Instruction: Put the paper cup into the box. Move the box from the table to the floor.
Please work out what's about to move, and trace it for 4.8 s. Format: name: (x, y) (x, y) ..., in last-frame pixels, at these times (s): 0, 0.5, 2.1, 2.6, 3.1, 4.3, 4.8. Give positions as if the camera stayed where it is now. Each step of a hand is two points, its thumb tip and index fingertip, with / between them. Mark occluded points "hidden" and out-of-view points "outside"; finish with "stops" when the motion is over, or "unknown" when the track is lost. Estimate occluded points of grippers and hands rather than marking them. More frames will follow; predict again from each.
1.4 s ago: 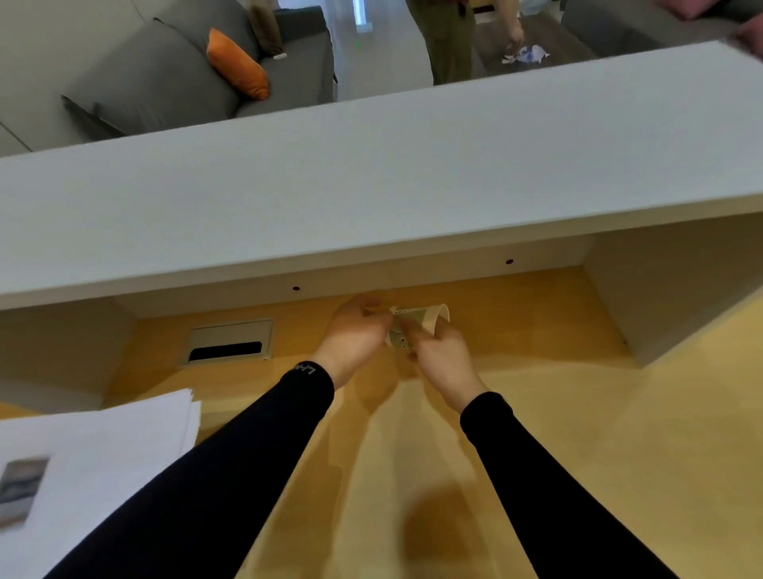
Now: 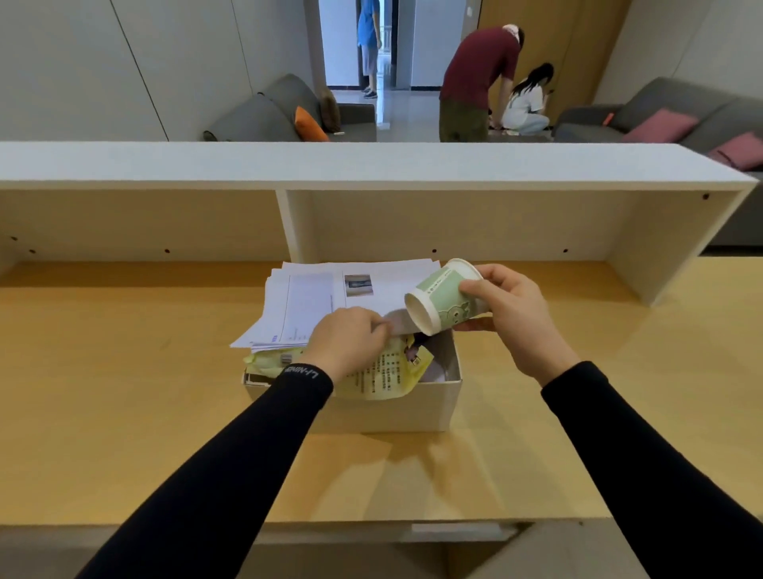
white cardboard box with a yellow-green bag: (358, 394) (358, 394) (330, 402) outside outside outside outside
stack of printed white papers: (340, 298) (355, 297) (364, 333) (311, 421) outside outside outside
left hand: (386, 316)/(382, 338) (401, 315)/(398, 319) (277, 324)/(291, 328) unknown
right hand: (462, 284)/(455, 281) (432, 360)/(416, 366) (429, 339)/(415, 353) (393, 451)/(375, 459) outside outside outside

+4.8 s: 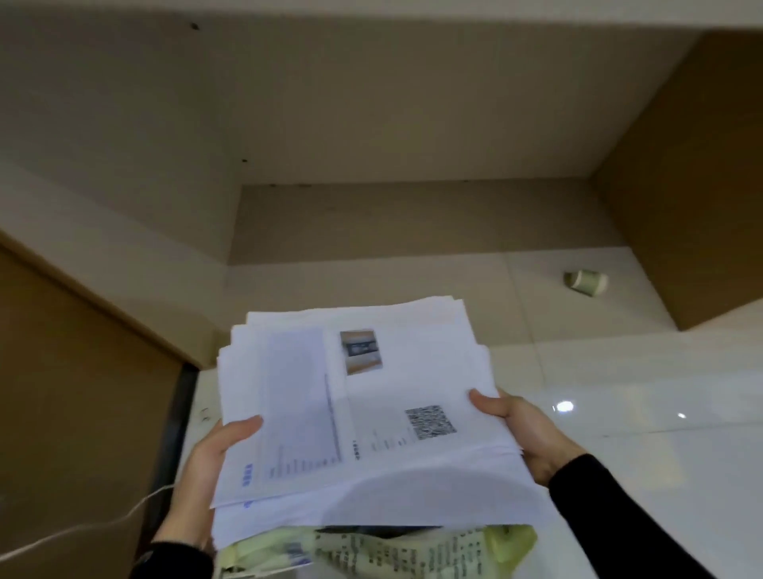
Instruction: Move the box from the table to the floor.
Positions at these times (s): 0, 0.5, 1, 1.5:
white cardboard box with a yellow-green bag: (376, 537) (335, 515) (322, 455) (299, 346)
stack of printed white papers: (364, 412) (339, 426) (320, 389) (299, 295)
right hand: (464, 396)/(446, 387) (409, 426)/(400, 412) (392, 389)/(392, 400) (363, 316)/(361, 319)

